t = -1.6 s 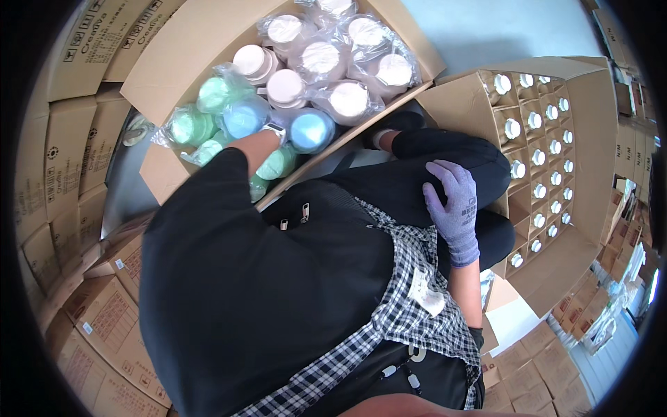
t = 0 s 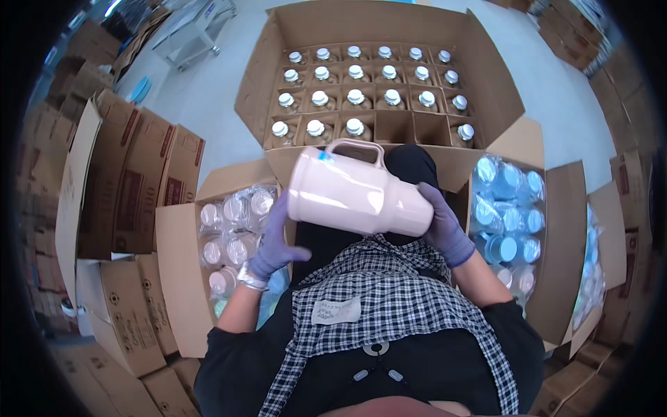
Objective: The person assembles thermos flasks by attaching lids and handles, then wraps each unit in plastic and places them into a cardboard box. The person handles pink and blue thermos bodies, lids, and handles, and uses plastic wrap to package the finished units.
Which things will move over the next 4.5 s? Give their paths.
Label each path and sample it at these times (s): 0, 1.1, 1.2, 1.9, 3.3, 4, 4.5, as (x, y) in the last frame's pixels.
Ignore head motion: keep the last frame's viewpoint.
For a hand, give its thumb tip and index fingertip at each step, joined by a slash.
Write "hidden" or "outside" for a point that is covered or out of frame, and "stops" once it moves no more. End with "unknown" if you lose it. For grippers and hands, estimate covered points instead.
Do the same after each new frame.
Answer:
pink thermos body with handle: (342, 193) (295, 191) (297, 191) (483, 101) (366, 217) (319, 242) (382, 176)
pink cup lid: (411, 211) (429, 97) stops
pink ring-shaped thermos base: (297, 185) (247, 204) (249, 206) (282, 110) stops
glass liner with white stopper: (355, 129) (355, 129) (355, 129) (355, 129) (319, 242) (350, 224) hidden
left hand: (314, 250)/(293, 197) (250, 183)/(263, 169) (245, 180)/(264, 169) (301, 118)/(287, 107) (324, 255)/(312, 234) (341, 244)/(335, 195) (303, 134)/(291, 121)
right hand: (425, 184)/(397, 187) (365, 204)/(349, 141) (366, 210)/(351, 142) (495, 156)/(518, 130) (401, 166)/(397, 167) (344, 270)/(337, 199) (445, 171)/(432, 155)

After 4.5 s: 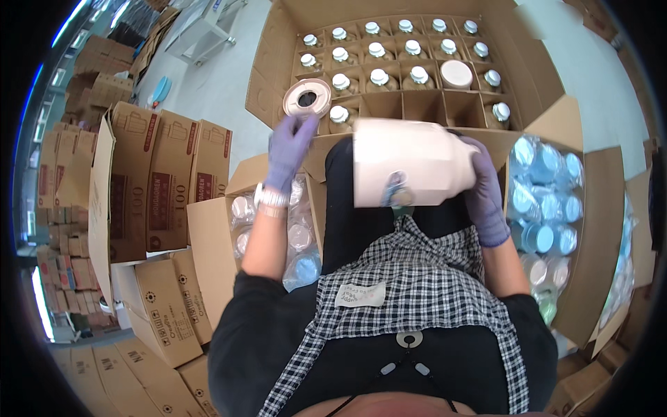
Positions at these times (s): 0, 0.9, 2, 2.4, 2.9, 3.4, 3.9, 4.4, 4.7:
pink thermos body with handle: (410, 163) (407, 143) (404, 191) (374, 218) (370, 170) (397, 143) (376, 173) (359, 189) (363, 217)
pink ring-shaped thermos base: (307, 99) (333, 143) (343, 207) (294, 234) (297, 192) (330, 149) (311, 190) (282, 193) (294, 204)
left hand: (325, 124)/(312, 112) (335, 152)/(331, 80) (369, 237)/(296, 159) (290, 290)/(271, 154) (279, 231)/(261, 123) (177, 195)/(180, 140) (317, 194)/(280, 129) (271, 206)/(311, 141) (296, 221)/(321, 154)
right hand: (475, 154)/(460, 137) (493, 156)/(476, 122) (475, 143)/(443, 141) (502, 190)/(475, 148) (458, 134)/(447, 105) (453, 136)/(446, 116) (441, 146)/(429, 131) (458, 183)/(453, 153) (452, 261)/(452, 221)

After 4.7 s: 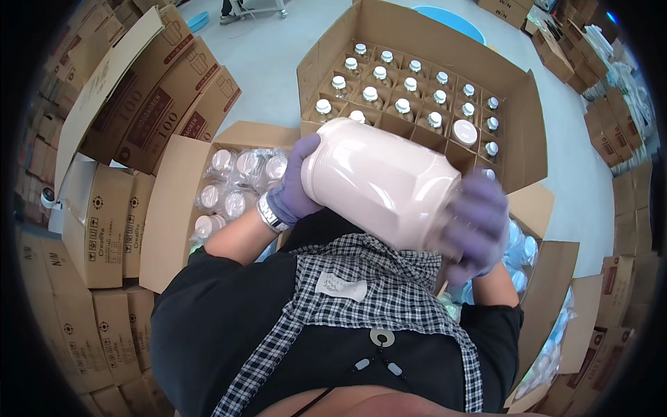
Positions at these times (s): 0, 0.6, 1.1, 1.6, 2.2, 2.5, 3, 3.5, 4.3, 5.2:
pink thermos body with handle: (384, 186) (395, 179) (389, 156) (419, 170) (397, 215) (388, 206) (393, 182) (417, 191) (401, 195) (390, 167)
pink ring-shaped thermos base: (316, 158) (318, 154) (320, 138) (372, 147) (349, 203) (341, 189) (341, 166) (377, 163) (348, 179) (338, 152)
left hand: (324, 166)/(356, 132) (319, 191)/(346, 114) (330, 169)/(334, 92) (359, 172)/(368, 136) (346, 218)/(351, 189) (336, 202)/(340, 180) (339, 154)/(340, 155) (368, 171)/(380, 152) (357, 218)/(370, 143) (341, 167)/(343, 102)
right hand: (442, 242)/(458, 204) (471, 222)/(474, 190) (455, 192)/(462, 153) (453, 180)/(443, 168) (431, 206)/(416, 197) (431, 203)/(412, 194) (458, 191)/(445, 178) (445, 192)/(430, 177) (468, 185)/(443, 166) (459, 183)/(448, 165)

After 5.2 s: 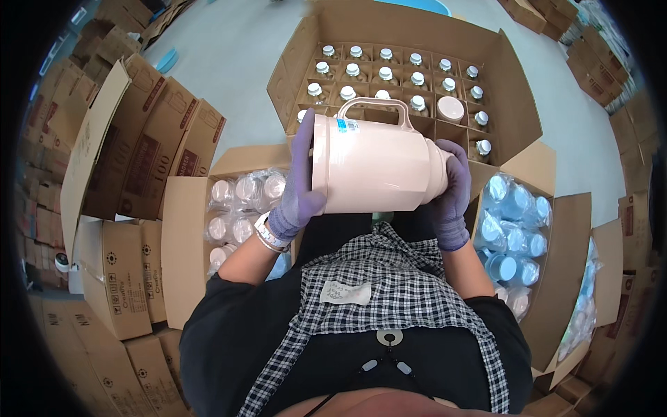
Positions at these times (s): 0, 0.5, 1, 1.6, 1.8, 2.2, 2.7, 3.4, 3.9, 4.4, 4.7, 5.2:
pink thermos body with handle: (377, 165) (380, 195) (328, 152) (322, 145) (329, 144) (371, 148) (430, 209) (399, 208) (393, 209) stops
pink cup lid: (450, 109) (450, 109) (450, 109) (447, 106) (443, 90) (428, 160) (439, 164) (399, 156) stops
pink ring-shaped thermos base: (319, 165) (303, 198) hidden hidden hidden (296, 131) (347, 189) (392, 242) (387, 248) stops
glass liner with white stopper: hidden (448, 193) (361, 149) (356, 134) (359, 131) hidden hidden hidden hidden hidden hidden hidden
clear plastic bag: hidden hidden hidden hidden hidden hidden hidden hidden (473, 196) outside (359, 26) (391, 42)
left hand: (323, 179)/(315, 112) (317, 188)/(322, 166) (267, 157)/(292, 146) (259, 154)/(286, 139) (262, 152)/(287, 137) (276, 170)/(270, 132) (329, 179)/(333, 165) (343, 188)/(345, 192) (338, 178)/(327, 153) (359, 46)/(349, 36) (338, 52)/(334, 36) (356, 63)/(360, 40)
right hand: (451, 164)/(437, 147) (438, 193)/(438, 171) (409, 113)/(405, 95) (449, 115)/(456, 89) (443, 104)/(458, 74) (420, 164)/(419, 137) (402, 175)/(407, 133) (500, 221)/(508, 219) (479, 176)/(474, 174) outside (468, 34)/(469, 27) (422, 69)/(434, 47)

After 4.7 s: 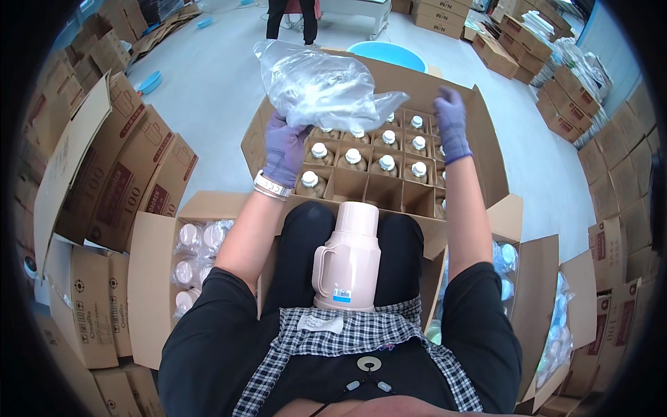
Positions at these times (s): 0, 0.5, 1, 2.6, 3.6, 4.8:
pink thermos body with handle: (349, 271) (349, 271) (349, 271) (462, 310) (437, 311) (437, 311)
pink cup lid: (357, 219) (357, 219) (357, 219) (496, 335) (440, 310) (440, 310)
pink ring-shaped thermos base: (344, 308) (344, 308) hidden (437, 285) hidden hidden
clear plastic bag: (323, 89) (352, 106) (334, 141) (473, 318) (436, 312) (436, 312)
blue thermos body with handle: hidden hidden hidden hidden (464, 310) (319, 206)
blue cup lid: hidden hidden hidden hidden (479, 306) (412, 196)
left hand: (300, 117)/(298, 101) (315, 131)/(322, 106) (294, 156)/(300, 145) (341, 246)/(355, 235) (318, 236)/(331, 226) (255, 203)/(273, 195)
right hand: (426, 95)/(428, 87) (378, 134)/(391, 111) (382, 171)/(398, 153) (454, 330)/(460, 325) (468, 318)/(487, 299) (418, 204)/(405, 167)

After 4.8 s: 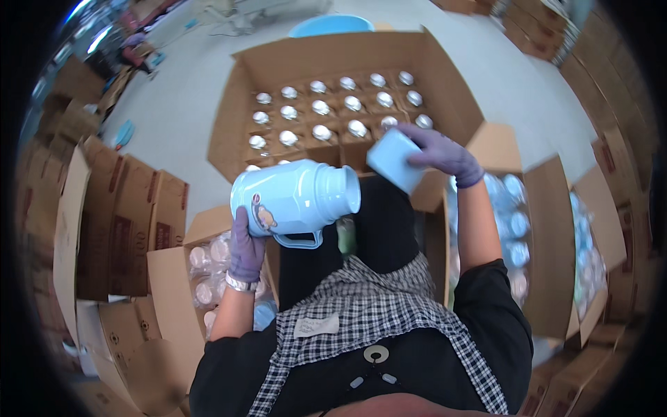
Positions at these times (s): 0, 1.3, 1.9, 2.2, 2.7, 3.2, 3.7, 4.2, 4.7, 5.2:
blue thermos body with handle: (294, 198) (409, 135) (423, 154) (451, 151) (472, 174) (357, 235) (329, 240) (280, 283) (281, 274) (278, 246)
blue cup lid: (396, 161) hidden (395, 126) stops
blue ring-shaped thermos base: (238, 203) (270, 123) (277, 111) stops
glass liner with white stopper: (357, 129) (357, 129) (357, 129) (357, 131) (355, 124) (305, 265) (289, 251) (320, 270) (326, 255) (336, 218)
left hand: (238, 209)/(257, 194) (271, 111)/(269, 123) (363, 139)/(351, 126) (360, 130)/(349, 110) (362, 121)/(353, 101) (318, 277)/(287, 193) (270, 242)/(278, 236) (298, 275)/(291, 235) (305, 278)/(291, 237) (286, 258)/(273, 216)
right hand: (406, 168)/(387, 128) (431, 188)/(452, 157) (439, 198)/(471, 167) (478, 190)/(505, 168) (497, 213)/(523, 195) (411, 208)/(400, 167) (375, 203)/(368, 198) (300, 318)/(276, 254) (311, 304)/(289, 241) (308, 263)/(332, 183)

